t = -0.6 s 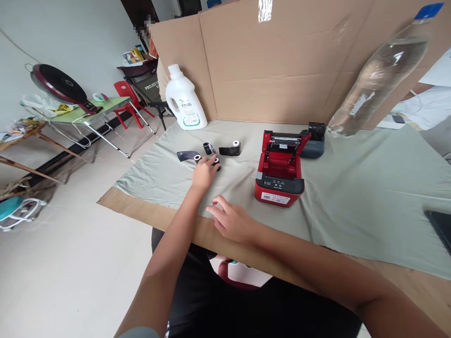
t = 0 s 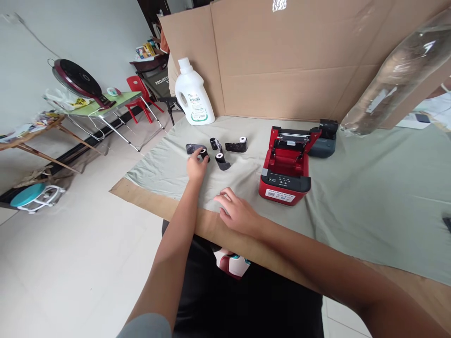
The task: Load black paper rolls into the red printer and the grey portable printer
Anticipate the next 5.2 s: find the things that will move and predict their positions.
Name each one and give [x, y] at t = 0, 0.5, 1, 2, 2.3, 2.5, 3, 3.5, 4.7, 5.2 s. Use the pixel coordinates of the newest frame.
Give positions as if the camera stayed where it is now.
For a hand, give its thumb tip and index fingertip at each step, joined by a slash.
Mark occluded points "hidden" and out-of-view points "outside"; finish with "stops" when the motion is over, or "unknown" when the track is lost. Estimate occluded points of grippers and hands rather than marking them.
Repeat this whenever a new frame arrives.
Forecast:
red printer: [286, 170] [286, 170] [286, 170] [286, 170] [286, 170] [286, 170] [292, 178] [292, 179] [287, 181] [284, 171]
black paper roll: [203, 155] [217, 156] [272, 141] [283, 165] [284, 165] [289, 168] [289, 168] [289, 168] hidden hidden
left hand: [206, 157]/[203, 149] [214, 149]/[212, 152] [260, 155]/[255, 149] [273, 187]/[278, 185] [272, 187]/[275, 183] [271, 187]/[271, 184] [276, 181]/[283, 173] [276, 193]/[284, 184] [272, 175]/[277, 157] [268, 172]/[268, 153]
right hand: [223, 209]/[214, 203] [231, 178]/[225, 167] [272, 142]/[269, 135] [289, 164]/[284, 164] [284, 164]/[281, 167] [294, 139]/[285, 142] [299, 131]/[296, 126] [304, 128]/[297, 139] [286, 153]/[294, 155] [280, 193]/[299, 160]

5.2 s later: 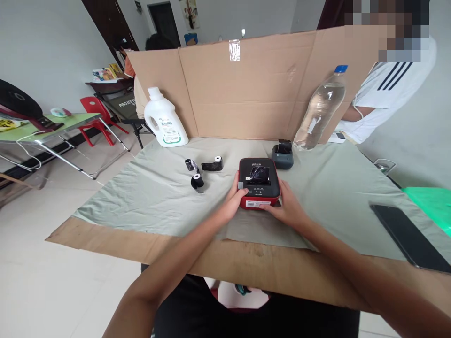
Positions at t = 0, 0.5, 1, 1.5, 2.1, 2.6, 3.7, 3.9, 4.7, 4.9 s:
red printer: [258, 183] [249, 156] stops
grey portable printer: [283, 157] [283, 157] [279, 150] [275, 193] [275, 200] [275, 203] [272, 200] [269, 199] [278, 208] [278, 208]
black paper roll: hidden hidden hidden hidden hidden hidden [273, 190] [273, 190] [265, 182] [252, 183]
left hand: [244, 185]/[242, 168] [242, 152]/[243, 147] [237, 183]/[239, 178] [259, 202]/[264, 189] [256, 208]/[261, 191] [255, 204]/[262, 189] [262, 214]/[279, 212] [262, 215]/[279, 213] [252, 186]/[254, 180] [251, 185]/[251, 182]
right hand: [258, 203]/[268, 172] [250, 167]/[254, 150] [271, 162]/[291, 149] [267, 201]/[296, 180] [268, 199]/[289, 185] [289, 192]/[285, 191] [293, 183]/[283, 173] [281, 182]/[278, 181] [272, 187]/[270, 181] [256, 189]/[255, 184]

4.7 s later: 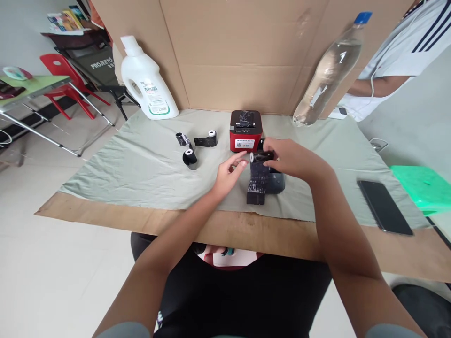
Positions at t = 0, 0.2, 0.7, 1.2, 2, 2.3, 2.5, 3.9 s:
black paper roll: [261, 158] [247, 159] [241, 153] [240, 153] [241, 164] [241, 164] [241, 163] [220, 148]
left hand: [247, 162]/[250, 156] [246, 160]/[246, 158] [239, 155]/[241, 153] [244, 162]/[239, 148] [247, 177]/[243, 148] [247, 177]/[243, 148] [246, 175]/[242, 147] [221, 149]/[215, 139]
right hand: [268, 163]/[266, 157] [251, 164]/[250, 160] [243, 157]/[241, 154] [244, 154]/[242, 146] [254, 163]/[246, 154] [254, 158]/[251, 148] [249, 158]/[248, 147] [230, 166]/[232, 155]

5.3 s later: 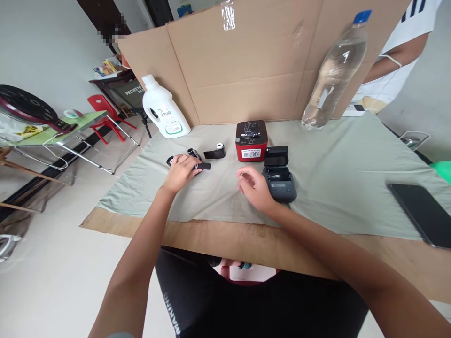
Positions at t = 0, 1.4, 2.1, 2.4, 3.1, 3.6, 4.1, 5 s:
grey portable printer: [280, 182] [281, 190] [281, 184] [281, 187] [280, 185] [279, 184] [286, 166] [295, 142]
black paper roll: [195, 166] [273, 172] hidden hidden hidden hidden hidden hidden
left hand: [201, 169]/[203, 165] [281, 215]/[282, 194] [276, 195]/[280, 195] [275, 195]/[280, 190] [267, 189]/[276, 175] [268, 199]/[278, 208] [269, 206]/[278, 212] [241, 149]/[241, 134]
right hand: [240, 177]/[237, 175] [283, 172]/[278, 173] [279, 156]/[274, 154] [285, 177]/[283, 175] [283, 177]/[283, 170] [280, 181]/[293, 170] [275, 167]/[298, 147] [251, 155]/[262, 135]

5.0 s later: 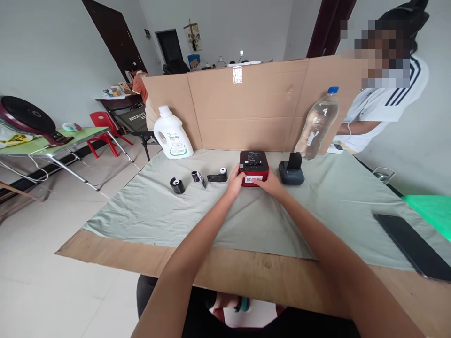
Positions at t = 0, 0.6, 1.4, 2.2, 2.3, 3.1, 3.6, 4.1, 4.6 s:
red printer: [253, 167] [263, 192] [263, 189] [262, 192] [263, 194] [267, 195] [267, 193] stops
left hand: [245, 175]/[245, 162] [247, 219]/[244, 189] [244, 214]/[252, 201] [245, 212]/[250, 198] [244, 212]/[250, 198] [242, 206]/[251, 198] [241, 204]/[250, 198] [245, 197]/[251, 193] [257, 201]/[259, 192]
right hand: [254, 181]/[263, 164] [261, 211]/[275, 188] [260, 213]/[280, 190] [263, 213]/[271, 200] [263, 213]/[269, 200] [264, 212]/[268, 200] [264, 212]/[268, 199] [267, 212]/[271, 191] [272, 165]/[269, 157]

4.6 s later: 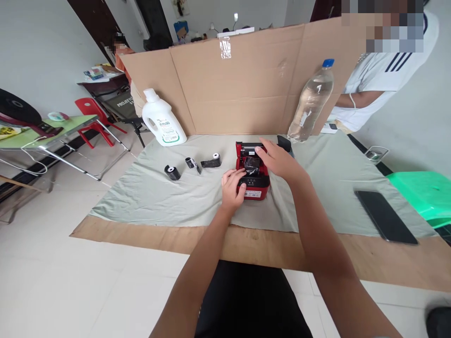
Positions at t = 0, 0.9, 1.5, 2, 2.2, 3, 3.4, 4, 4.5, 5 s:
black paper roll: [252, 163] [252, 166] [249, 167] [250, 173] [248, 173] [244, 163] [243, 145] [246, 139] [246, 135] [252, 138]
left hand: [244, 183]/[247, 175] [244, 181]/[250, 178] [243, 181]/[244, 174] [241, 182]/[238, 175] [239, 182]/[238, 175] [226, 170]/[224, 167] [238, 141]/[235, 145] [242, 142]/[239, 134] [248, 142]/[239, 138] [250, 152]/[246, 135]
right hand: [258, 148]/[257, 140] [252, 158]/[259, 167] [244, 160]/[252, 168] [248, 164]/[243, 167] [251, 170]/[246, 171] [245, 163]/[239, 166] [243, 144]/[236, 135] [248, 138]/[246, 133] [250, 135]/[250, 126] [251, 137]/[253, 139]

